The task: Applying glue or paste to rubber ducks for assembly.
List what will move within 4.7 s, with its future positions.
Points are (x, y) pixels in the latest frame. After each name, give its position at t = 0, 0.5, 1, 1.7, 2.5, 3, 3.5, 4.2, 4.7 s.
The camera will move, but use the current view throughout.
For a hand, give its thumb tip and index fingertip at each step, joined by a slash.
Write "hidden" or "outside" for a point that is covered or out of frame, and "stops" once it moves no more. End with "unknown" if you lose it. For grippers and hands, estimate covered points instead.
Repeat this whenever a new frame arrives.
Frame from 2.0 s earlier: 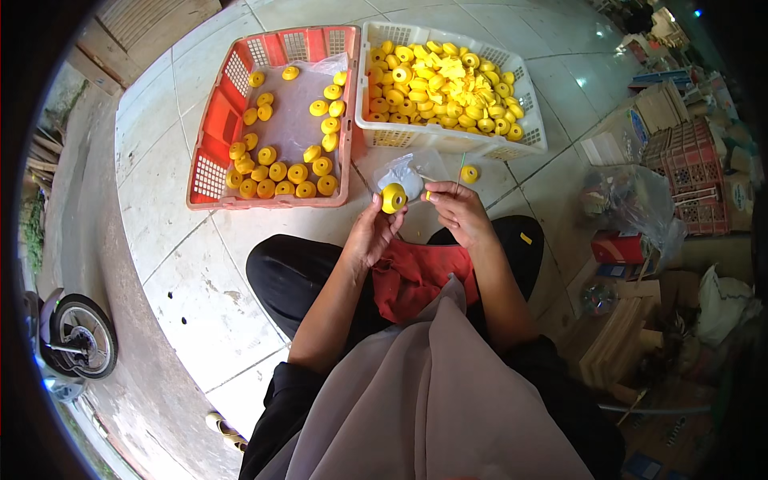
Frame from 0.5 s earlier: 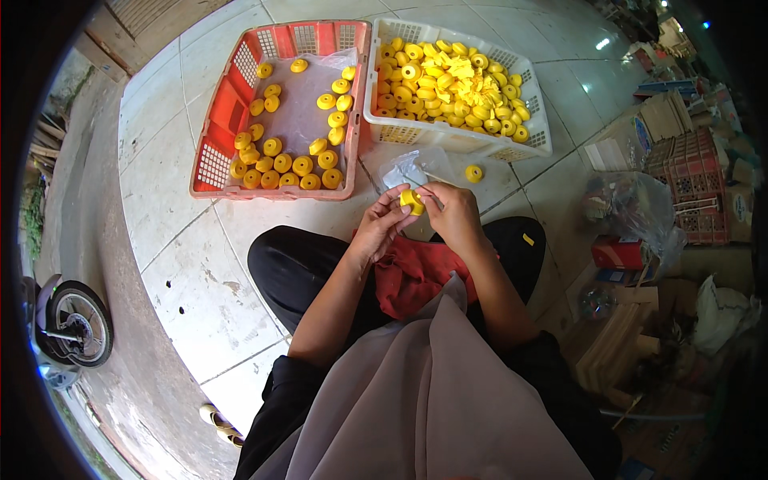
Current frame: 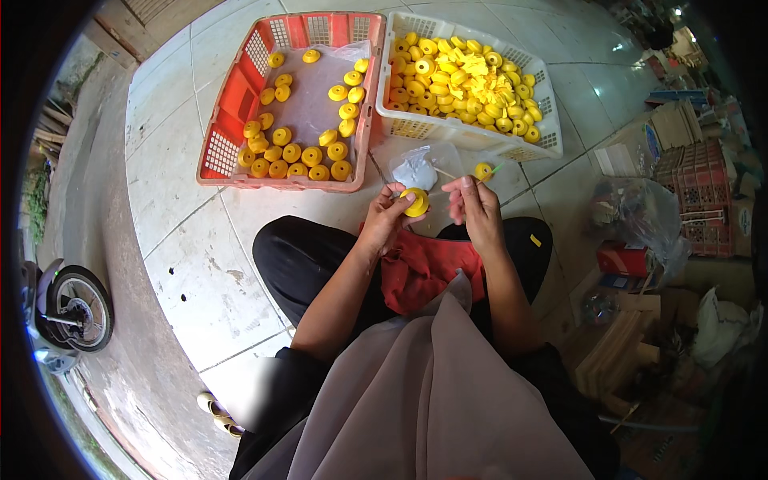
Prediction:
thin green applicator stick: (490, 173) (462, 192) (450, 197) (447, 200) (456, 198) (449, 198) (451, 203) (443, 204) (445, 201)
left hand: (412, 195)/(408, 188) (417, 203)/(413, 180) (419, 206)/(411, 179) (421, 208)/(410, 180) (419, 206)/(406, 181) (417, 205)/(403, 182) (415, 204)/(404, 181) stops
right hand: (464, 180)/(446, 189) (434, 196)/(434, 192) (432, 197)/(430, 194) (429, 198)/(429, 195) (430, 195)/(429, 192) (429, 194)/(428, 193) (427, 195)/(426, 192) (421, 195)/(419, 192) (420, 194)/(420, 191)

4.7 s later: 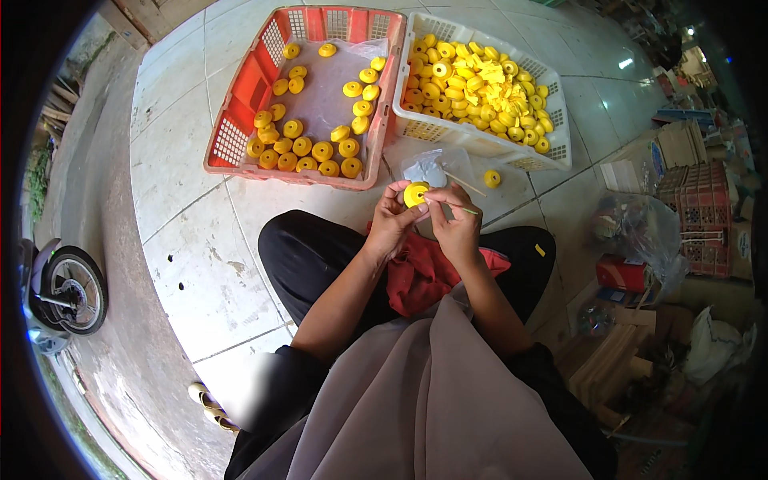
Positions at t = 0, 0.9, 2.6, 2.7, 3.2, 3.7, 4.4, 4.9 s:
thin green applicator stick: (457, 206) (455, 206) (484, 194) (491, 198) (465, 212) stops
left hand: (421, 204)/(411, 181) (423, 206)/(412, 183) (426, 207)/(419, 185) (425, 205)/(420, 185) (434, 217)/(425, 186) stops
right hand: (433, 197)/(433, 194) (432, 196)/(432, 194) (451, 198)/(453, 197) (457, 198)/(459, 197) (444, 207)/(446, 205) (440, 206)/(443, 204) stops

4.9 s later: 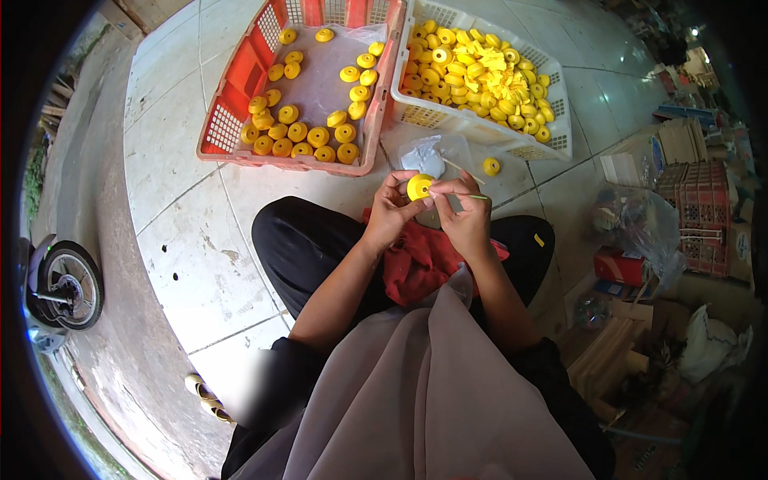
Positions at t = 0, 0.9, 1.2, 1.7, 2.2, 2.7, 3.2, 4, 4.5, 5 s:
thin green applicator stick: (464, 196) (474, 194) (468, 198) (469, 198) (465, 196) (463, 189) (459, 192) (480, 191) (506, 207) (485, 200)
left hand: (429, 201)/(418, 174) (433, 205)/(424, 173) (433, 205)/(425, 174) (434, 207)/(426, 176) (434, 207)/(422, 178) (432, 204)/(418, 177) (429, 202)/(413, 175) (426, 197)/(411, 173) (417, 186)/(414, 173) (433, 205)/(426, 176)
right hand: (437, 190)/(439, 189) (448, 192)/(448, 191) (443, 196)/(444, 195) (444, 197)/(446, 196) (442, 194)/(444, 192) (437, 190)/(440, 189) (432, 189)/(434, 188) (445, 188)/(447, 188) (469, 198)/(473, 198) (459, 198)/(460, 193)

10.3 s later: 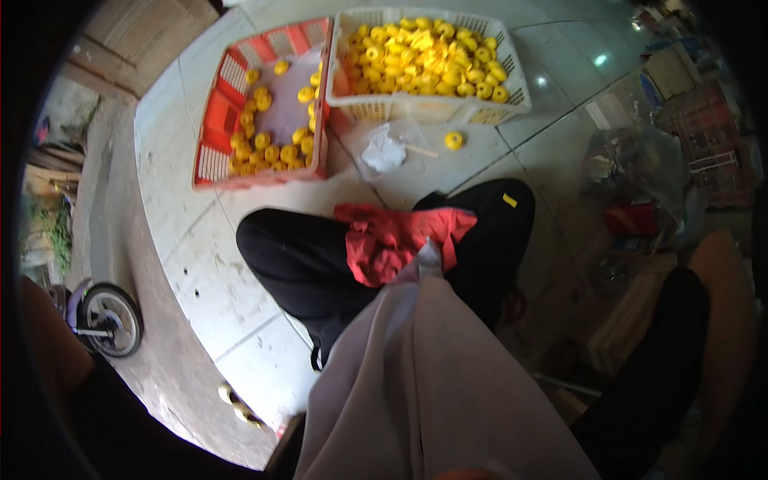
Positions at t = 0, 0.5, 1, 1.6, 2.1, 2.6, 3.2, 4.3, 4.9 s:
yellow round plastic piece: (454, 140) (454, 140) (454, 140) (443, 147) (463, 163) (415, 225) (422, 216) (416, 205) (418, 242)

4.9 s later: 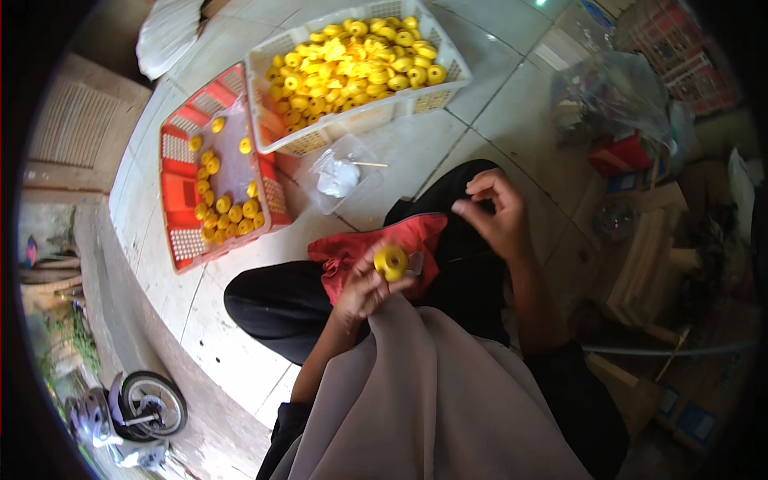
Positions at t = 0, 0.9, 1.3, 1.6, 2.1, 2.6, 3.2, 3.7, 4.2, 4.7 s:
yellow round plastic piece: (390, 263) (390, 262) (390, 259) (381, 258) (375, 252) (367, 256) (365, 251) (368, 245) stops
small yellow strip: (483, 190) (490, 192) (498, 207) (501, 227) (499, 220) (497, 210) stops
small yellow strip: hidden hidden hidden hidden (452, 212) (407, 223) (406, 223) (400, 230) (388, 239) hidden
left hand: (381, 273)/(391, 240) (380, 271)/(389, 245) (379, 267)/(388, 240) (373, 266)/(381, 239) (365, 263)/(374, 232) (357, 266)/(368, 232) (359, 262)/(364, 228) (376, 262)/(362, 224) (387, 264)/(366, 227) (388, 264)/(368, 228)
right hand: (464, 205)/(470, 193) (492, 191)/(487, 188) (506, 210)/(502, 197) (506, 230)/(493, 214) (458, 208)/(454, 200) (415, 218)/(404, 210) (415, 217)/(406, 212) (407, 231)/(402, 221) (395, 241)/(392, 233) (393, 238)/(388, 231)

